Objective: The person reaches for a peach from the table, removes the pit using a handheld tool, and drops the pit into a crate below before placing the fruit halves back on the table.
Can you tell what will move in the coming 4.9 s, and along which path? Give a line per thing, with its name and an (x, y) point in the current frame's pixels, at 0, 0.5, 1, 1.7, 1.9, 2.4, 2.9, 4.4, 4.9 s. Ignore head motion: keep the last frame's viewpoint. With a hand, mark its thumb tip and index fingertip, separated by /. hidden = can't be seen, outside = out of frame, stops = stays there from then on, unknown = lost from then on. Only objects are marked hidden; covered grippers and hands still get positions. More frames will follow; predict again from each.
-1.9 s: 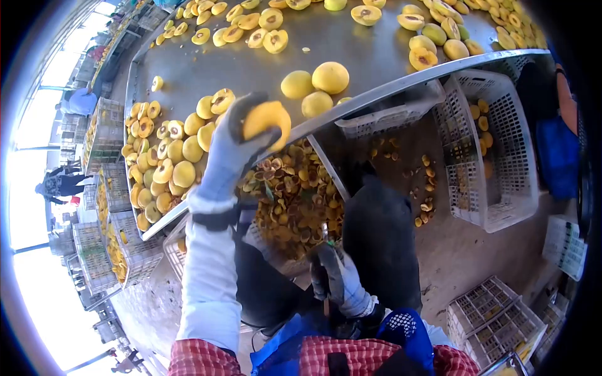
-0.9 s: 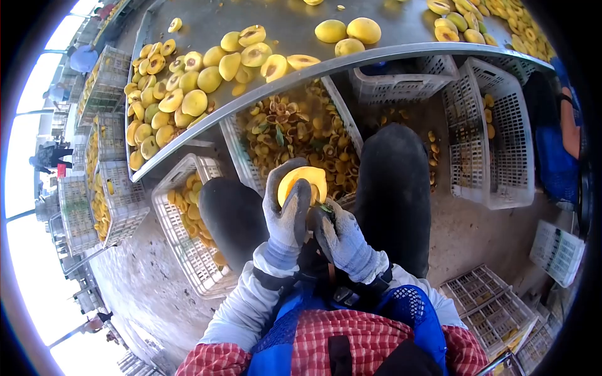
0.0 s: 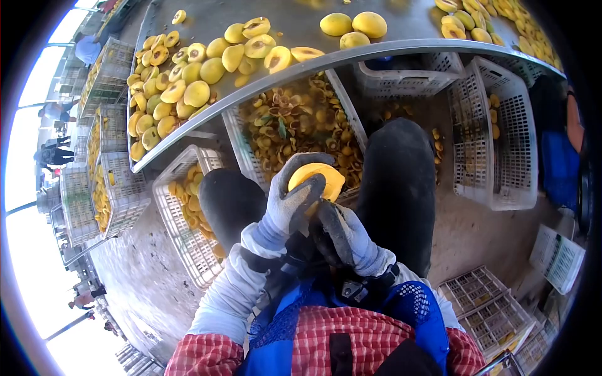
green-collared pitting tool: (322, 205) (330, 203) (311, 188) (346, 167) (347, 169) (345, 168) (336, 188) (302, 233) (283, 243)
yellow peach half: (316, 181) (299, 184) hidden hidden hidden hidden hidden hidden hidden
yellow peach half: (369, 25) (369, 25) (369, 25) (298, 41) (284, 36) (325, 145) (316, 166) (298, 203) (280, 209)
peach pit with flesh: hidden hidden hidden hidden hidden (335, 148) (323, 172) (297, 216) (296, 204)
left hand: (323, 181)/(327, 160) (278, 169)/(302, 164) (251, 113)/(237, 91) (311, 52)/(303, 26) (299, 45)/(285, 22) (295, 127)/(323, 122) (300, 161)/(312, 145) (289, 196)/(306, 180) (273, 209)/(282, 189)
right hand: (321, 213)/(309, 217) (338, 193)/(322, 228) (318, 183)/(305, 219) (349, 173)/(336, 194) (355, 174)/(338, 197) (339, 183)/(341, 174) (330, 197)/(331, 189) (314, 220)/(299, 253) (294, 229)/(287, 264)

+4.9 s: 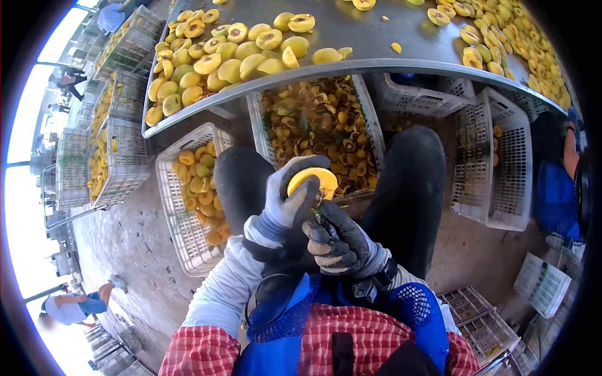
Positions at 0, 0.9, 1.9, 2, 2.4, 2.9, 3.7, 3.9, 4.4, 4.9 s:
green-collared pitting tool: (317, 213) (337, 179) (359, 144) (369, 139) (353, 151) (347, 174) (350, 188) (344, 182) (321, 204) (305, 215)
yellow peach half: (326, 56) (326, 56) (333, 127) (330, 133) (326, 155) (333, 154) (343, 168) (342, 162) (325, 174) (307, 182)
peach pit with flesh: (335, 178) (334, 163) hidden hidden hidden hidden hidden hidden hidden hidden
left hand: (315, 177)/(322, 162) (228, 131)/(213, 121) (337, 115)/(330, 101) (335, 120)/(329, 108) (306, 118)/(322, 125) (316, 137)/(327, 136) (335, 151)/(342, 151) (336, 147)/(343, 141) (334, 171)/(328, 171) (318, 183)/(312, 176)
right hand: (327, 202)/(320, 234) (348, 177)/(330, 199) (357, 147)/(353, 144) (353, 151)/(357, 146) (338, 161)/(335, 166) (339, 183)/(345, 177) (344, 191)/(328, 195) (354, 183)/(336, 200) (336, 191)/(325, 214) (322, 201)/(303, 229)

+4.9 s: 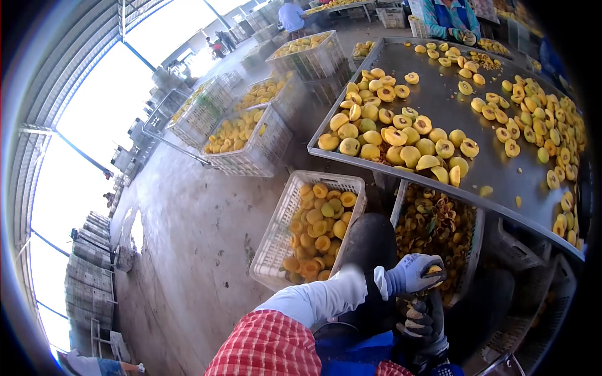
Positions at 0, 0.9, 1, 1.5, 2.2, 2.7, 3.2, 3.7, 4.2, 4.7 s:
green-collared pitting tool: (423, 293) (451, 264) (454, 262) (475, 256) (455, 279) (446, 273) (458, 261) (468, 256) (461, 261) (462, 266)
yellow peach half: hidden hidden hidden (483, 231) (459, 268) (356, 206) hidden hidden hidden hidden
yellow peach half: hidden hidden hidden (444, 175) (444, 175) (444, 175) (447, 178) (469, 170) (462, 241) (465, 254)
orange-fleshed peach half: hidden hidden hidden (464, 176) (464, 176) (464, 176) (464, 176) (483, 179) (511, 191) (511, 191)
peach pit with flesh: hidden hidden hidden (484, 234) (457, 269) (448, 264) hidden hidden hidden hidden
left hand: (441, 277)/(438, 271) (475, 168)/(464, 156) (472, 171)/(463, 160) (487, 230)/(488, 219) (459, 250)/(465, 256) (357, 209)/(352, 191) (440, 177)/(454, 169) (471, 182)/(472, 161) (466, 230)/(465, 229) (470, 246)/(470, 248)
right hand: (435, 290)/(421, 301) (454, 266)/(437, 278) (457, 267)/(441, 277) (475, 261)/(470, 259) (458, 278)/(454, 291) (452, 273)/(438, 288) (462, 263)/(446, 269) (472, 260)/(455, 267) (459, 265)/(457, 259) (466, 272)/(448, 281)

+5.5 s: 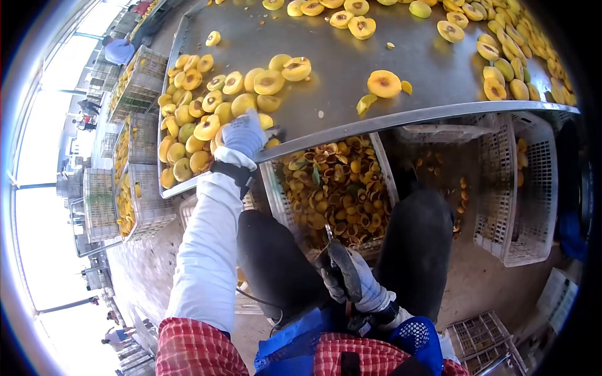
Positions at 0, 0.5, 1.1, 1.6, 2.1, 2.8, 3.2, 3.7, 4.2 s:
green-collared pitting tool: (331, 240) (345, 231) (348, 261) (341, 271) (339, 272) (353, 265) (333, 278) (317, 291) (312, 298)
yellow peach half: (261, 122) (330, 216) (334, 258) (328, 260) (323, 258) (338, 261) (330, 265) (315, 266) (317, 271)
peach pit with flesh: hidden (335, 218) (339, 259) (333, 263) (329, 266) (342, 264) (331, 270) (320, 276) (310, 280)
left hand: (277, 132)/(251, 119) (312, 238)/(309, 180) (316, 274)/(325, 220) (328, 258)/(328, 236) (315, 258)/(312, 229) (334, 260)/(342, 229) (335, 259)/(338, 241) (319, 263)/(324, 248) (298, 258)/(317, 258)
right hand: (338, 244)/(322, 266) (336, 242)/(335, 242) (337, 272)/(339, 257) (333, 278)/(324, 269) (337, 286)/(337, 262) (343, 276)/(340, 268) (338, 282)/(325, 308) (326, 279)/(320, 310) (321, 286)/(314, 318)

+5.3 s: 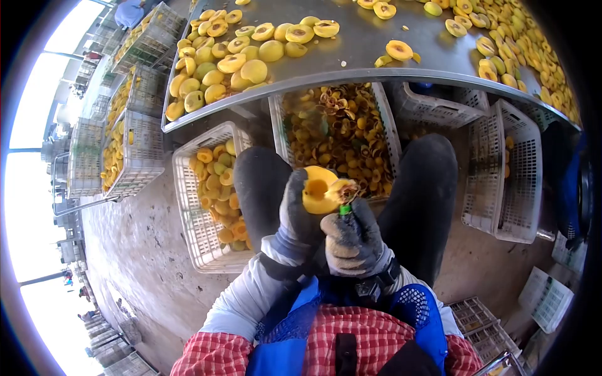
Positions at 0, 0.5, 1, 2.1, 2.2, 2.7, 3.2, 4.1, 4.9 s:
green-collared pitting tool: (345, 209) (334, 173) (367, 144) (362, 199) (367, 196) (343, 164) (353, 153) (343, 183) (364, 185)
yellow peach half: (254, 71) (254, 71) (287, 60) (368, 171) (366, 176) hidden hidden hidden hidden
pale yellow peach half: hidden hidden hidden hidden hidden hidden (320, 52) (333, 163) (331, 169)
peach pit with flesh: hidden hidden hidden hidden hidden hidden hidden (331, 169) (364, 168)
left hand: (294, 171)/(317, 169) (258, 98)/(249, 83) (303, 68)/(296, 53) (369, 153)/(380, 151) (349, 149)/(369, 153) (279, 52)/(265, 38) (323, 58)/(323, 41) (317, 150)/(330, 145) (304, 150)/(329, 152)
right hand: (356, 196)/(350, 237) (343, 174)/(327, 191) (375, 145)/(356, 163) (372, 192)/(360, 223) (377, 185)/(368, 220) (347, 165)/(338, 189) (357, 160)/(339, 157) (339, 196)/(344, 186) (373, 178)/(357, 207)

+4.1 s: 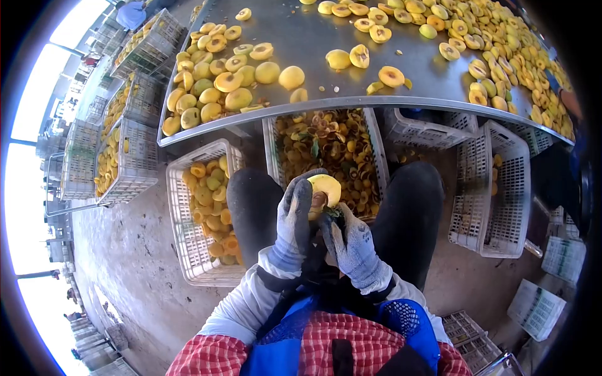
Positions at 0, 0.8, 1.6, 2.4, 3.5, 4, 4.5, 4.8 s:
green-collared pitting tool: (330, 211) (349, 215) (349, 176) (354, 201) (357, 207) (357, 214) (355, 209) (353, 219)
yellow peach half: (292, 77) (292, 77) (290, 78) (336, 184) (326, 190) (330, 195) (340, 192) (332, 197)
peach pit with flesh: (319, 199) (349, 199) hidden hidden hidden hidden hidden hidden
peach pit with flesh: hidden hidden hidden (351, 184) (348, 193) (349, 200) (354, 202) (357, 203)
left hand: (307, 183)/(319, 176) (295, 179)/(318, 181) (305, 80)/(301, 60) (347, 167)/(349, 160) (325, 181)/(330, 174) (336, 190)/(335, 179) (360, 186)/(358, 168) (324, 175)/(346, 180)
right hand: (326, 224)/(331, 215) (358, 208)/(342, 235) (356, 178)/(338, 197) (344, 211)/(338, 204) (351, 216)/(354, 213) (351, 221)/(349, 208) (360, 210)/(346, 241) (362, 208)/(349, 236)

